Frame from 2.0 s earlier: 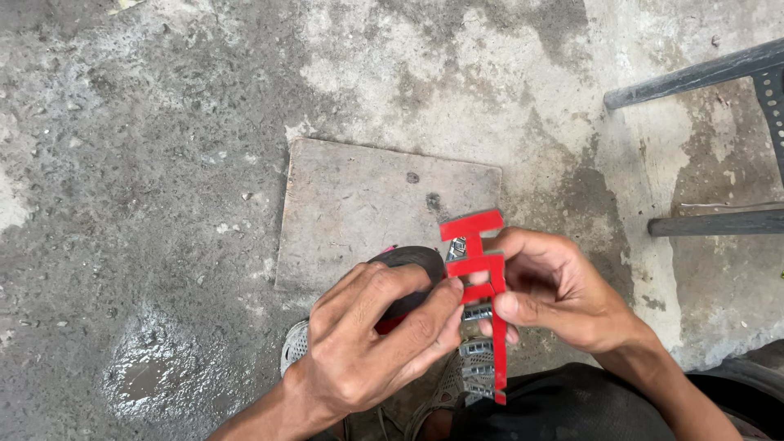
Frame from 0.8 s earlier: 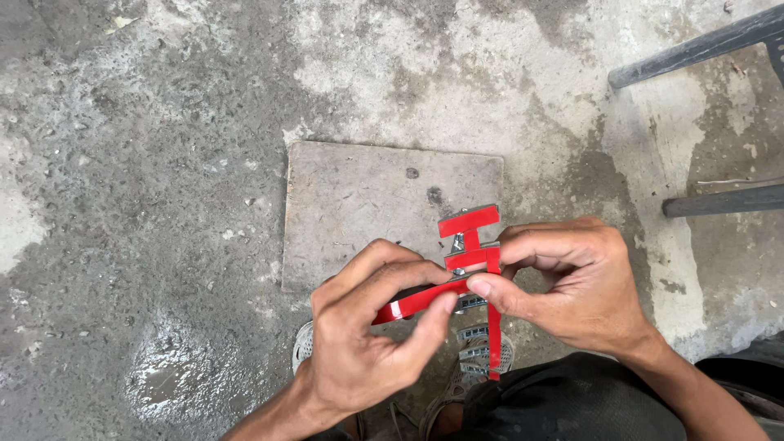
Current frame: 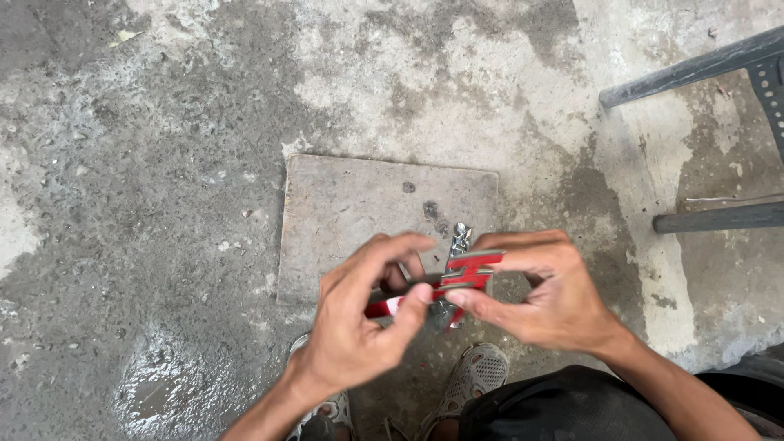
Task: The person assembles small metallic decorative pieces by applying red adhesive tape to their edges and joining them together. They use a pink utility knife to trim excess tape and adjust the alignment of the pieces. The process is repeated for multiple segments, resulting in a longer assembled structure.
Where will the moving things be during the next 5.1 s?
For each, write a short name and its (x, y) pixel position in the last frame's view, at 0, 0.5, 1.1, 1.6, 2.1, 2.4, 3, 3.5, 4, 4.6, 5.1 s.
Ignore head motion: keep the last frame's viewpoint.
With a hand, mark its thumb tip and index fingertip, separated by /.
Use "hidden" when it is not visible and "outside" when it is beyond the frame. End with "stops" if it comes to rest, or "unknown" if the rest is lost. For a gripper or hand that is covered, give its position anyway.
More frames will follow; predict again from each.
chrome letter emblem with red tape backing: (468, 279) (408, 227) (417, 237) (420, 237) (423, 236) (423, 236) (419, 234) (421, 241) (422, 239) (413, 247) (412, 272)
roll of red adhesive tape: (394, 301) (364, 211) (369, 233) (369, 233) (369, 233) (369, 233) (369, 233) (369, 233) (369, 233) (328, 233) (330, 243)
pink utility knife: (384, 283) (384, 283) (384, 275) (390, 275) (397, 261) (398, 261) (392, 260) (394, 268) (387, 272) (370, 307) (374, 301)
left hand: (426, 285)/(430, 241) (381, 234)/(409, 203) (384, 280)/(378, 268) (390, 284)/(383, 275) (395, 273)/(393, 256) (395, 275)/(394, 256) (390, 277)/(390, 255) (389, 290)/(391, 264) (391, 274)/(389, 256) (357, 242)/(340, 216) (378, 299)/(373, 288)
right hand: (458, 302)/(451, 284) (372, 232)/(381, 231) (404, 266)/(393, 244) (402, 275)/(390, 238) (404, 271)/(393, 241) (402, 269)/(392, 240) (397, 265)/(385, 235) (404, 274)/(391, 250) (405, 271)/(390, 242) (397, 274)/(368, 252) (394, 288)/(385, 254)

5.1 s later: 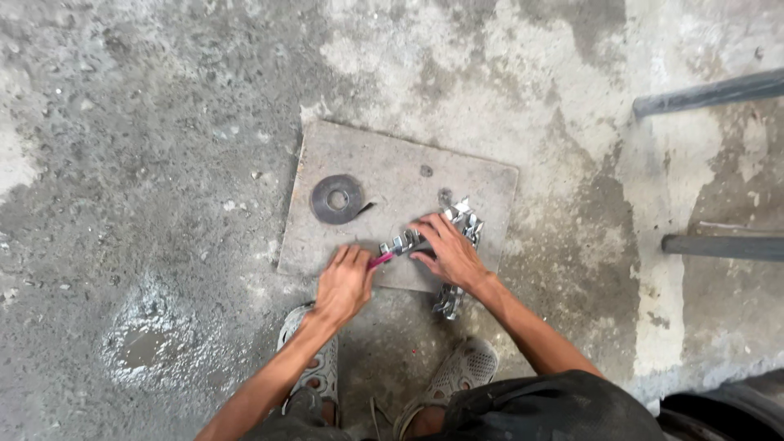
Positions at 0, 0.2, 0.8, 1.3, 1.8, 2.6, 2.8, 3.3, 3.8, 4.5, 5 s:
chrome letter emblem with red tape backing: (419, 238) (423, 239) (456, 204) (481, 233) (526, 261) (481, 198) (442, 213) (418, 205) (411, 213) stops
pink utility knife: (379, 261) (359, 254) (418, 203) (461, 232) (480, 339) (428, 209) (420, 225) (407, 224) stops
left hand: (381, 260)/(377, 249) (368, 246)/(364, 236) (433, 211)/(420, 201) (466, 230)/(467, 210) (428, 321)/(466, 256) (393, 220)/(388, 191) (420, 222)/(416, 211) (407, 230)/(405, 221) (401, 233)/(402, 223) stops
right hand: (398, 251)/(395, 216) (394, 252)/(390, 221) (475, 173)/(452, 175) (509, 204)/(486, 201) (575, 220)/(553, 217) (526, 145)/(512, 148) (444, 173)/(432, 177) (404, 187)/(415, 181) (396, 203)/(406, 195) stops

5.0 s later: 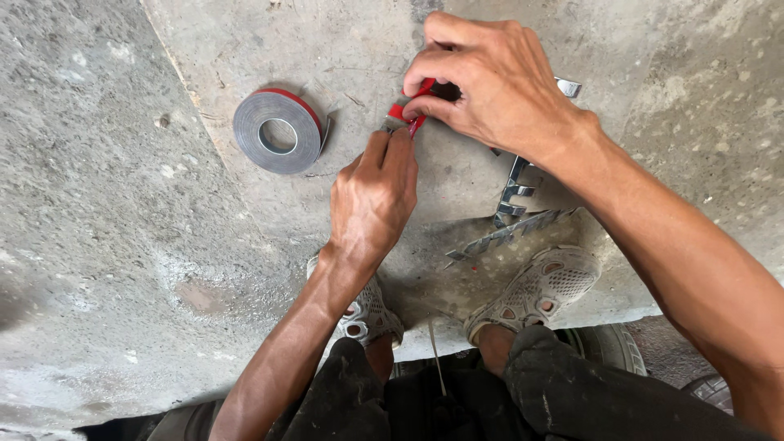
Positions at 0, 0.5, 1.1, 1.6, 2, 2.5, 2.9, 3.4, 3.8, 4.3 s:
chrome letter emblem with red tape backing: (412, 120) (406, 125) (402, 129) (397, 136) (402, 133) (415, 242) (441, 360) (431, 419) outside outside
pink utility knife: (410, 132) (406, 136) (401, 141) (375, 167) (381, 142) (352, 215) (343, 424) outside outside outside
left hand: (412, 147)/(407, 128) (410, 151)/(403, 143) (406, 150)/(402, 141) (389, 146)/(383, 135) (410, 112)/(410, 74) (409, 174)/(399, 171) (423, 348)/(398, 333) (409, 418)/(384, 401) outside/(383, 440) (367, 411)/(349, 407)
right hand: (377, 109)/(399, 83) (372, 109)/(380, 82) (357, 113)/(366, 86) (358, 113)/(357, 83) (355, 112)/(340, 92) (413, 217)/(406, 213) (483, 316)/(474, 337) (463, 364)/(467, 392) (479, 412)/outside outside/(598, 435)

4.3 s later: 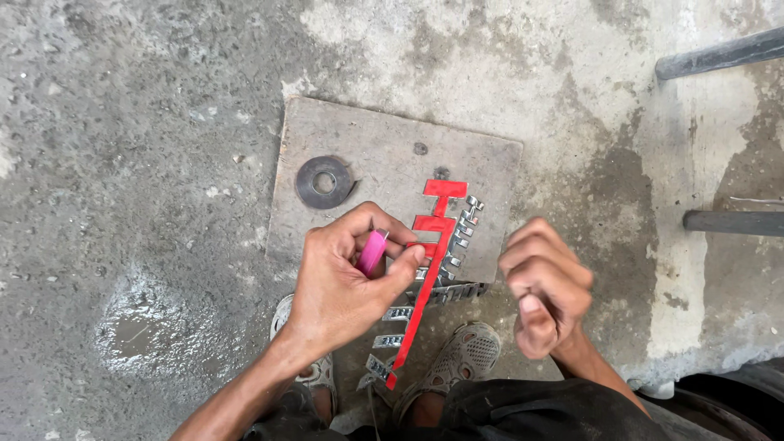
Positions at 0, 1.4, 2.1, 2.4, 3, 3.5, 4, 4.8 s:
chrome letter emblem with red tape backing: (424, 277) (467, 240) (460, 234) (455, 248) (443, 270) stops
roll of red adhesive tape: (323, 183) (323, 183) (369, 228) (387, 263) (375, 301) stops
pink utility knife: (372, 251) (394, 223) (388, 220) stops
left hand: (417, 251)/(408, 250) (399, 229)/(392, 208) (363, 251)/(376, 220) (377, 284)/(388, 261) (411, 295)/(409, 291) (417, 291)/(409, 291) (416, 290)/(400, 297) (417, 289)/(396, 301)
right hand: (512, 283)/(508, 289) (463, 210)/(464, 214) (468, 239)/(461, 204) (467, 259)/(457, 218) (456, 289)/(451, 249) (459, 295)/(454, 251) (461, 292)/(457, 251) (455, 293)/(451, 252)

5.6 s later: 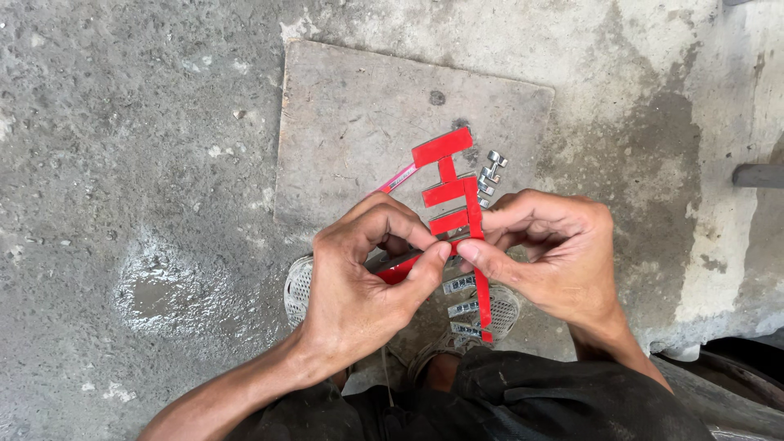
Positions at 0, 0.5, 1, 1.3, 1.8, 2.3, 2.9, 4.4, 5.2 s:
chrome letter emblem with red tape backing: (464, 235) (467, 234) (465, 235) (460, 199) (441, 119) (440, 109) (443, 124) stops
roll of red adhesive tape: (394, 266) (393, 262) (394, 261) (388, 233) (386, 100) (390, 111) stops
pink utility knife: (396, 180) (396, 180) (396, 180) (396, 180) (396, 180) (407, 152) (404, 158) (411, 159) (411, 158)
left hand: (442, 251)/(428, 249) (437, 250)/(434, 244) (432, 252)/(426, 245) (416, 226)/(429, 210) (404, 138)/(444, 83) (413, 152)/(402, 140) (396, 174)/(397, 153) (402, 180)/(405, 160) (403, 180)/(406, 158)
right hand: (472, 248)/(476, 227) (471, 244)/(474, 224) (469, 241)/(468, 239) (454, 208)/(456, 201) (400, 109)/(392, 102) (420, 120)/(399, 91) (412, 148)/(405, 108) stops

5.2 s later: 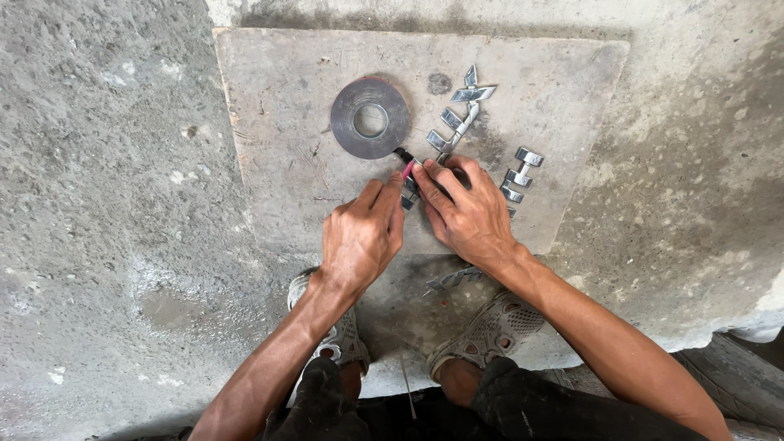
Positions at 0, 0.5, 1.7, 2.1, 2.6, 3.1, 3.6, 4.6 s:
chrome letter emblem with red tape backing: (447, 141) (446, 141) (427, 159) (383, 190) (355, 237) (375, 266) (459, 326) outside
roll of red adhesive tape: (370, 119) (370, 119) (370, 119) (343, 95) (278, 166) (291, 229) (319, 312) outside
pink utility knife: (405, 173) (405, 172) (376, 184) (340, 226) stops
left hand: (399, 198)/(401, 169) (397, 196)/(400, 166) (394, 170)/(376, 130) (337, 126)/(349, 77) (257, 177)/(223, 123) (214, 241)/(229, 207) (266, 311)/(292, 308) outside
right hand: (401, 180)/(379, 135) (411, 181)/(379, 133) (407, 179)/(357, 138) (366, 194)/(283, 169) (315, 231)/(276, 193) (359, 236)/(341, 213) (480, 318)/(458, 287) outside

